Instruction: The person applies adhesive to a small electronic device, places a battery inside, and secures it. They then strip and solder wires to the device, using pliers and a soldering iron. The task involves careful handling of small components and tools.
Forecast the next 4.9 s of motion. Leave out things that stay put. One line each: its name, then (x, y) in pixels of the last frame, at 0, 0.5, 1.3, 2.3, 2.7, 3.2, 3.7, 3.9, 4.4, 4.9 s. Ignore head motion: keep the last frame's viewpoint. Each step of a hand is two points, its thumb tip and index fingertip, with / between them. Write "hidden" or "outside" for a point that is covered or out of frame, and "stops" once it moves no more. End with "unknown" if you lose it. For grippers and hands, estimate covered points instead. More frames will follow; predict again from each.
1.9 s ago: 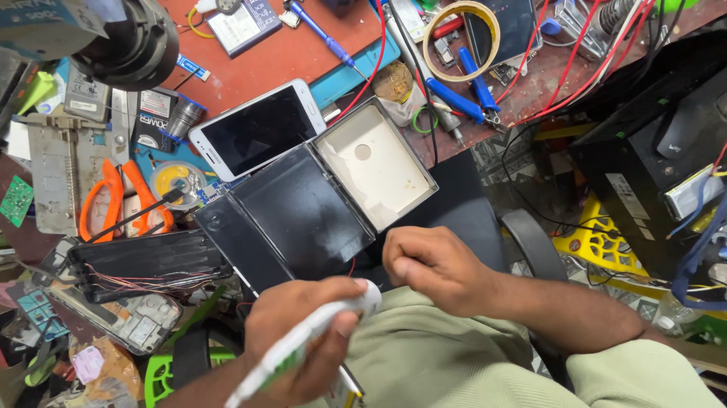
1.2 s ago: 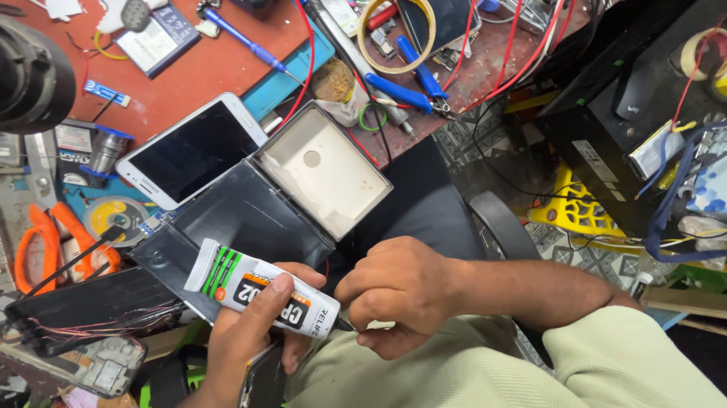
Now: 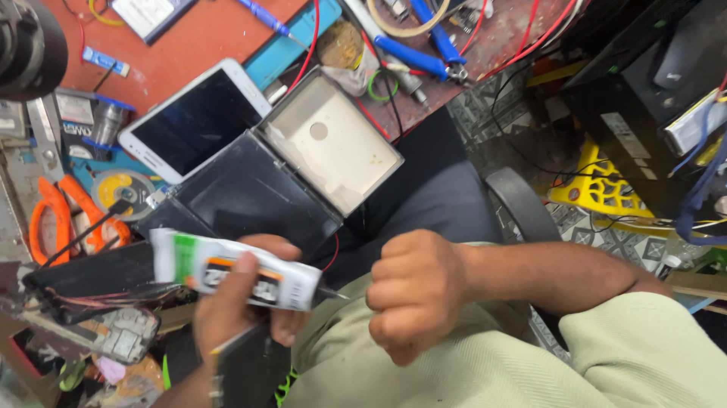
white CP-0002 adhesive tube: (239, 272) (153, 303) (204, 332) (273, 335) (271, 335) (271, 336) (263, 351) (272, 353) (271, 354) (211, 375)
yellow-edged phone battery: (250, 368) (221, 397) (264, 402) (295, 405) outside (293, 407) outside outside outside outside
slim gray corded soldering iron: hidden hidden hidden (381, 312) (382, 314) (384, 314) (383, 309) (385, 307) (388, 304) (392, 301)
left hand: (239, 251)/(288, 249) (121, 298)/(190, 267) (193, 319)/(240, 288) (271, 327)/(316, 310) (270, 328)/(315, 311) (269, 328)/(316, 311) (286, 340)/(313, 326) (301, 342)/(325, 333) (297, 346)/(324, 330) (225, 370)/(262, 327)
right hand: (380, 331)/(395, 314) (399, 211)/(396, 204) (365, 269)/(356, 269) (392, 322)/(365, 310) (393, 322)/(365, 314) (397, 320)/(369, 314) (394, 318)/(371, 310) (394, 328)/(376, 316) (390, 320)/(374, 312) (395, 310)/(377, 302)

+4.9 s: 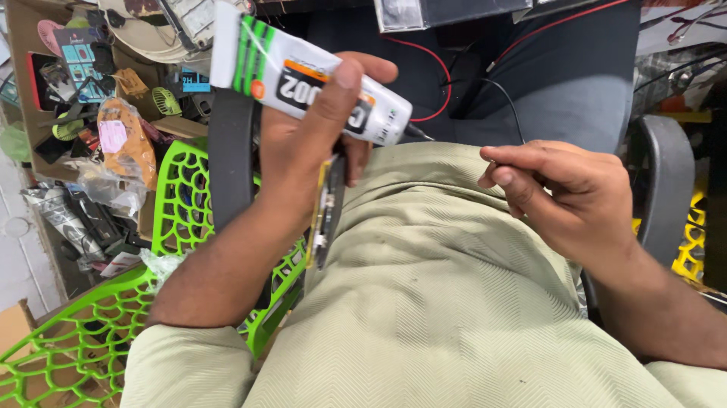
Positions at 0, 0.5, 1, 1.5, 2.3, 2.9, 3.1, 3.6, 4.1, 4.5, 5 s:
white CP-0002 adhesive tube: (312, 82) (322, 108) (313, 107) (349, 112) outside outside outside outside outside outside outside
yellow-edged phone battery: (326, 213) (342, 231) (322, 233) (334, 233) (503, 129) (532, 65) (465, 172) hidden hidden hidden hidden
black flip-lid box with white interior: (477, 11) (477, 11) (477, 11) (477, 11) (477, 11) (477, 11) (477, 11) outside outside stops
slim gray corded soldering iron: (495, 165) (494, 161) (498, 155) (487, 90) (532, 121) (532, 121) (532, 121) hidden hidden hidden hidden
left hand: (345, 71)/(382, 78) (361, 91)/(399, 100) (352, 90)/(388, 97) (390, 107)/(420, 122) (641, 16)/outside outside (546, 100)/(562, 25) (512, 100)/(578, 37) (517, 97)/(590, 35) (517, 100)/(589, 40) (515, 96)/(594, 36)
right hand: (500, 170)/(488, 151) (498, 167)/(486, 147) (499, 161)/(489, 140) (493, 108)/(493, 69) outside outside outside outside outside outside outside

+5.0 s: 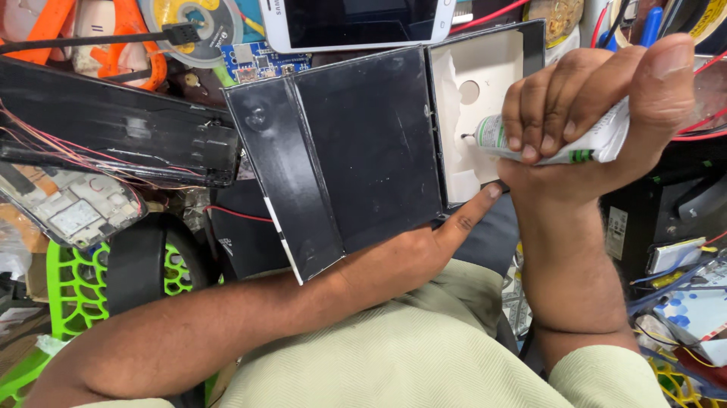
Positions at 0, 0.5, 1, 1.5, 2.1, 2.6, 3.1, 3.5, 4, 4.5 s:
white CP-0002 adhesive tube: (557, 141) (563, 140) (576, 139) (605, 141) (602, 150) (608, 169) (587, 168) (582, 148) (568, 149) (557, 146)
right hand: (683, 78)/(578, 142) (684, 76)/(590, 140) (705, 72)/(604, 136) (713, 75)/(620, 136) (705, 88)/(624, 146) (724, 88)/(639, 160) (704, 79)/(617, 162) (683, 61)/(615, 146) (653, 59)/(591, 148) (635, 59)/(582, 147)

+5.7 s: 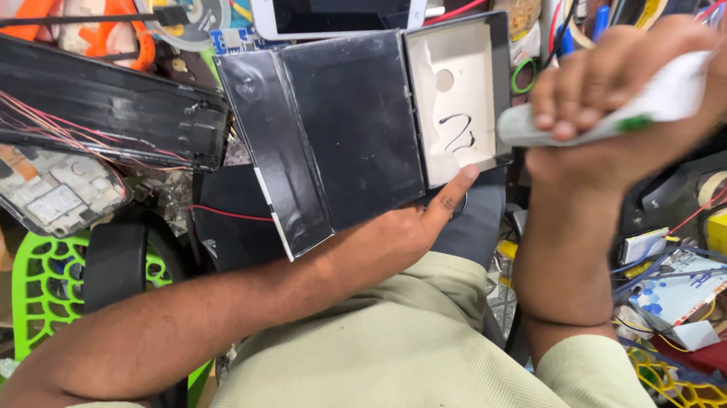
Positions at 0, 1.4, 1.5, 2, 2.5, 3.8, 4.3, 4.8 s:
white CP-0002 adhesive tube: (602, 111) (339, 213) (325, 198) (349, 225) (401, 263) (420, 245) (656, 166) (584, 7)
yellow-edged phone battery: hidden (351, 335) (330, 320) (330, 325) (371, 348) (373, 327) (367, 326) (420, 266)
black flip-lid box with white interior: (366, 127) (385, 113) stops
left hand: (422, 205)/(470, 165) (390, 225)/(376, 179) (346, 204)/(360, 156) (357, 244)/(383, 161) (397, 301)/(394, 183) (395, 248)/(389, 214) (433, 247)/(431, 255) (430, 219)/(434, 243)
right hand: (720, 48)/(622, 104) outside outside (490, 322)/(440, 180) (452, 296)/(432, 205) (419, 298)/(429, 217) (659, 178)/(680, 72) (597, 36)/(632, 20)

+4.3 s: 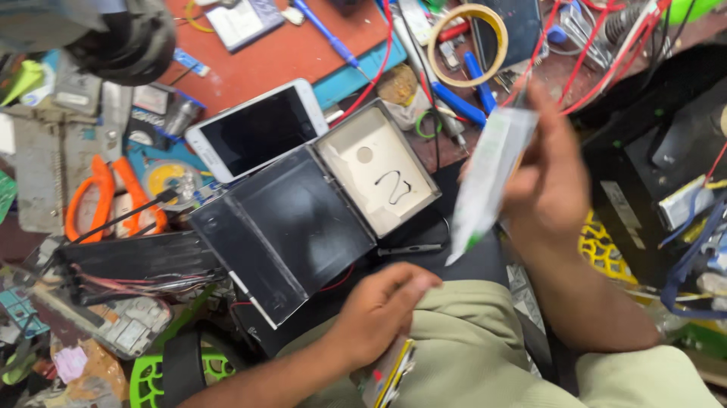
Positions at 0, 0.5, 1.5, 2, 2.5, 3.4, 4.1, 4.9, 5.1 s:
white CP-0002 adhesive tube: (493, 179) (448, 63) stops
yellow-edged phone battery: (386, 372) (417, 303) (428, 162) (384, 177) stops
black flip-lid box with white interior: (318, 206) (318, 206) (306, 195) (312, 195) (310, 193) (322, 194) (322, 197) stops
left hand: (422, 283)/(433, 289) (411, 260)/(430, 278) (370, 237)/(378, 198) (381, 235)/(380, 214) (380, 232)/(378, 213) (381, 235)/(393, 192) (381, 233)/(390, 197) stops
right hand: (516, 181)/(520, 90) (476, 74)/(499, 51) (437, 159)/(439, 117) (403, 177)/(396, 123) (415, 174)/(411, 156) (407, 188)/(421, 157) (405, 190)/(436, 165) (403, 193)/(442, 177) (399, 192)/(438, 172)

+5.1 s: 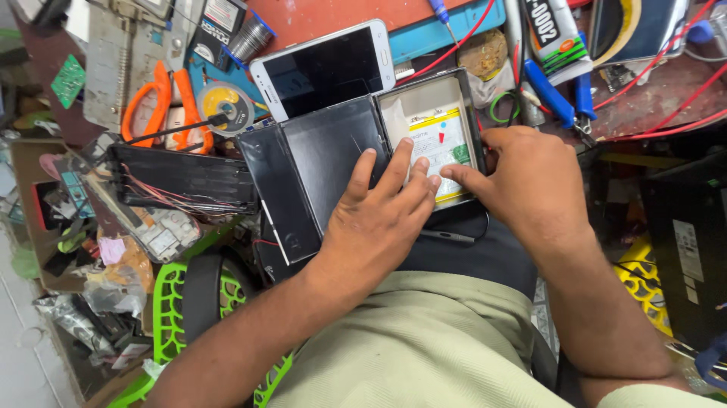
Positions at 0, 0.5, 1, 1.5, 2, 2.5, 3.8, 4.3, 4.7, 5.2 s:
yellow-edged phone battery: (440, 155) (434, 161) (423, 160) (429, 162) (429, 162) (429, 162) (429, 162) (429, 162) (423, 189) (384, 195)
black flip-lid box with white interior: (359, 159) (350, 152) (348, 155) (348, 154) (352, 164) (352, 169) (351, 163) (352, 164) (351, 164) (354, 108)
left hand: (412, 211)/(432, 179) (393, 208)/(399, 190) (387, 217)/(383, 208) (386, 218)/(388, 203) (388, 225)/(389, 205) (393, 228)/(388, 210) (393, 224)/(393, 203) (418, 226)/(412, 227) (397, 215)/(399, 199) (337, 174)/(329, 156)
right hand: (446, 173)/(495, 163) (444, 234)/(441, 173) (438, 200)/(427, 157) (452, 216)/(446, 173) (518, 174)/(508, 165) (421, 253)/(424, 206) (488, 182)/(496, 180) (459, 174)/(492, 139) (438, 209)/(471, 141) (448, 177)/(446, 151)

